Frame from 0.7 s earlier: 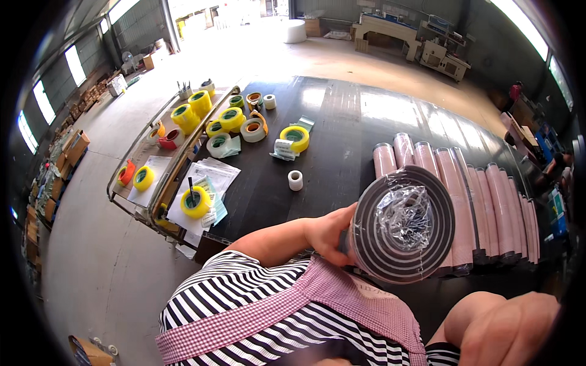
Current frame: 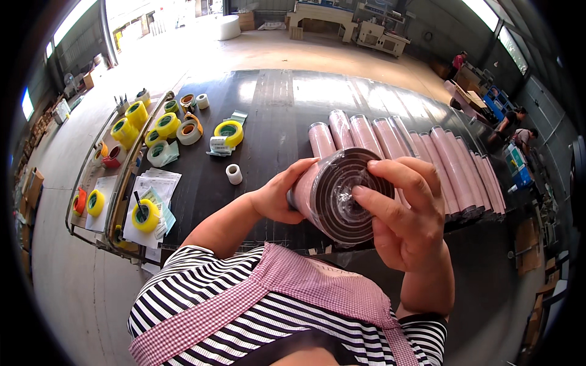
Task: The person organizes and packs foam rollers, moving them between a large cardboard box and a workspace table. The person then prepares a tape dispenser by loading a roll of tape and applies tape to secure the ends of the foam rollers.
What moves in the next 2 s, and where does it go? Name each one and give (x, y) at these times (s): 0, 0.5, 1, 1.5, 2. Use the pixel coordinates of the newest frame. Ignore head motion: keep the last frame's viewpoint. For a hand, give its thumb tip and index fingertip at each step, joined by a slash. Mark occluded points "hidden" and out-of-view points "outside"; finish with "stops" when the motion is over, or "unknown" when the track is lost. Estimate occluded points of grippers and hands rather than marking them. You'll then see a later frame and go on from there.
plastic-wrapped pink foam roll: (339, 194) (340, 170) (289, 183) (329, 185) hidden
left hand: (305, 216)/(317, 159) (310, 197)/(313, 140) (299, 150)/(285, 146) (349, 164)/(342, 149) (490, 240)/(497, 232)
right hand: (369, 215)/(363, 190) (370, 209)/(387, 158) (413, 266)/(414, 260) (418, 309)/(417, 306) (452, 301)/(453, 299)

